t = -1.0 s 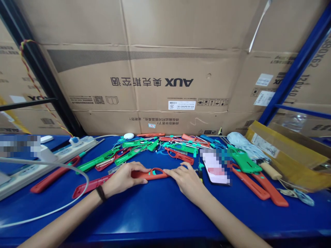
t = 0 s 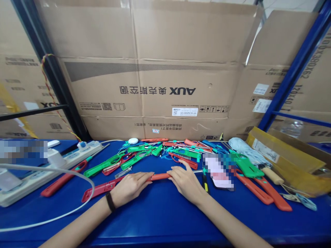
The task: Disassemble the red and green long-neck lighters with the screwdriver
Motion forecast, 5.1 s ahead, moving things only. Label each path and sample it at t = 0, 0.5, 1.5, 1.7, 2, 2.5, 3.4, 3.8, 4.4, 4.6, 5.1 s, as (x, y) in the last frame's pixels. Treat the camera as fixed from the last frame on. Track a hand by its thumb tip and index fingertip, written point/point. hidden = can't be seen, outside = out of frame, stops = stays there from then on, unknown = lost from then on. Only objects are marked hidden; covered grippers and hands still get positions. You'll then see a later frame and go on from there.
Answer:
orange-red long-neck lighter: (161, 177) (164, 156) (161, 168) (160, 170) (161, 172) (159, 155) (165, 157) (168, 158) (168, 160) (167, 159) (165, 166)
left hand: (150, 182)/(155, 175) (155, 163)/(155, 159) (159, 172)/(160, 168) (159, 174)/(159, 171) (160, 175)/(159, 174) (156, 163)/(155, 162) (165, 162)/(167, 160) (165, 165)/(168, 165) (167, 167)/(168, 167) (167, 165)/(167, 165) (170, 166)/(167, 168)
right hand: (170, 177)/(166, 174) (170, 158)/(170, 155) (163, 170)/(163, 167) (164, 172)/(162, 170) (165, 172)/(164, 173) (161, 169)/(163, 173) (167, 158)/(167, 161) (166, 160)/(168, 165) (165, 162)/(168, 164) (166, 160)/(168, 164) (168, 155)/(171, 160)

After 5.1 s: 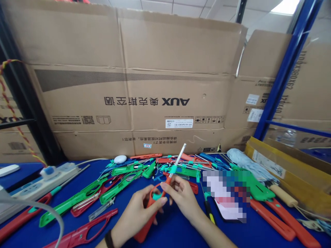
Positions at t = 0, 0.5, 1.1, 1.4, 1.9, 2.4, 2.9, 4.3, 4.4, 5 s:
orange-red long-neck lighter: (159, 196) (157, 196) (176, 189) (182, 194) (174, 195) (163, 192) (156, 202) (152, 205) (152, 200) (152, 216)
left hand: (166, 197)/(162, 197) (167, 196)/(162, 205) (171, 209)/(173, 206) (171, 218)/(175, 209) (175, 215)/(170, 215) (166, 193)/(161, 205) (163, 188)/(165, 192) (163, 187)/(163, 197) (160, 183)/(165, 193) (161, 203)/(163, 209)
right hand: (162, 183)/(166, 187) (161, 184)/(165, 192) (183, 166)/(179, 172) (182, 166)/(187, 179) (175, 161)/(179, 180) (179, 153)/(173, 156) (166, 168)/(165, 171) (159, 180)/(165, 182) (161, 178)/(168, 181) (198, 159)/(202, 159)

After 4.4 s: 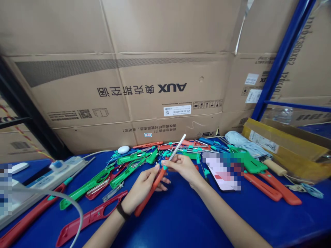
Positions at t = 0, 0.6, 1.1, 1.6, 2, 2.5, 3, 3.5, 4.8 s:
orange-red long-neck lighter: (157, 181) (159, 194) (160, 188) (147, 202) (159, 194) (159, 194) (159, 194) (156, 197) (151, 195)
black and yellow screwdriver: (206, 180) (206, 180) (215, 192) (212, 195) (230, 173) (201, 183) (179, 191) (162, 196) (150, 170)
left hand: (163, 166)/(168, 175) (165, 183)/(168, 187) (161, 176)/(164, 178) (136, 212)/(142, 201) (153, 176)/(154, 177) (154, 161)/(154, 163) (148, 168)/(148, 170) (129, 184)/(130, 181) (127, 207)/(129, 208)
right hand: (163, 162)/(170, 164) (197, 142)/(201, 143) (204, 180)/(206, 184) (205, 189)/(204, 182) (220, 171)/(221, 164) unknown

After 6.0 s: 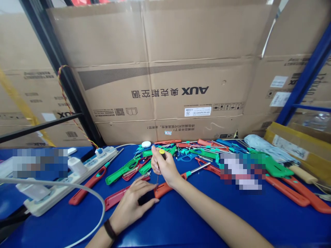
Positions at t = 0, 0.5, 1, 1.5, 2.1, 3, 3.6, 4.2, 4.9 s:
orange-red long-neck lighter: (173, 184) (175, 183) (175, 182) (174, 182) (178, 180) stops
black and yellow screwdriver: (160, 161) (159, 160) (160, 160) (161, 161) (149, 168) (154, 168) (154, 169) (148, 170) (147, 169)
right hand: (153, 146)/(158, 161) (151, 146)/(156, 161) (152, 146)/(157, 161) (153, 148)/(158, 162) (145, 166)/(147, 164) (153, 158)/(147, 166) (146, 167)/(146, 164) (145, 168)/(142, 166) (142, 166)/(138, 166)

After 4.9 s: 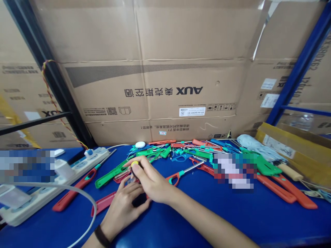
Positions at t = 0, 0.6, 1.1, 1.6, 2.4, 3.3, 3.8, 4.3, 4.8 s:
orange-red long-neck lighter: (171, 180) (165, 187) (167, 186) (166, 188) (168, 186) (165, 191) (163, 199) (164, 201) (93, 174)
black and yellow screwdriver: (138, 171) (143, 173) (144, 172) (143, 172) (145, 172) (142, 175) (142, 180) (221, 138) (213, 154)
left hand: (148, 199)/(151, 192) (150, 198)/(152, 191) (150, 197)/(151, 193) (150, 197)/(151, 192) (151, 197)/(151, 191) (150, 197)/(151, 193) (150, 197)/(149, 195) (163, 208)/(157, 189) (106, 175)/(98, 179)
right hand: (132, 168)/(128, 168) (132, 177)/(131, 172) (136, 179)/(139, 174) (135, 182)/(139, 171) (127, 165)/(143, 162) (139, 176)/(131, 166) (121, 186)/(137, 169) (229, 129)/(236, 133) (221, 145)/(224, 146)

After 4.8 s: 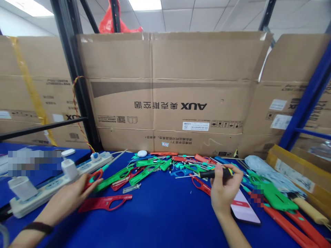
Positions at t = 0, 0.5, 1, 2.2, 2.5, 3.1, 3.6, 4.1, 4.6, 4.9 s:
black and yellow screwdriver: (211, 174) (205, 175) (219, 165) (199, 172) (192, 185) (188, 190) (181, 198) (180, 197) (178, 201) (178, 202)
dark red lighter shell half: (105, 203) (105, 203) (115, 222) (173, 185) stops
dark red lighter shell half: (124, 181) (124, 181) (124, 181) (124, 176) (161, 194) (159, 203) (170, 206) (171, 208) stops
right hand: (219, 166)/(224, 168) (206, 166)/(218, 163) (217, 166)/(215, 157) (194, 172)/(192, 165) (184, 185)/(188, 186) (187, 194)/(184, 185) (173, 204)/(173, 197) (175, 201)/(171, 198) (176, 204)/(170, 202) (175, 205)/(170, 202)

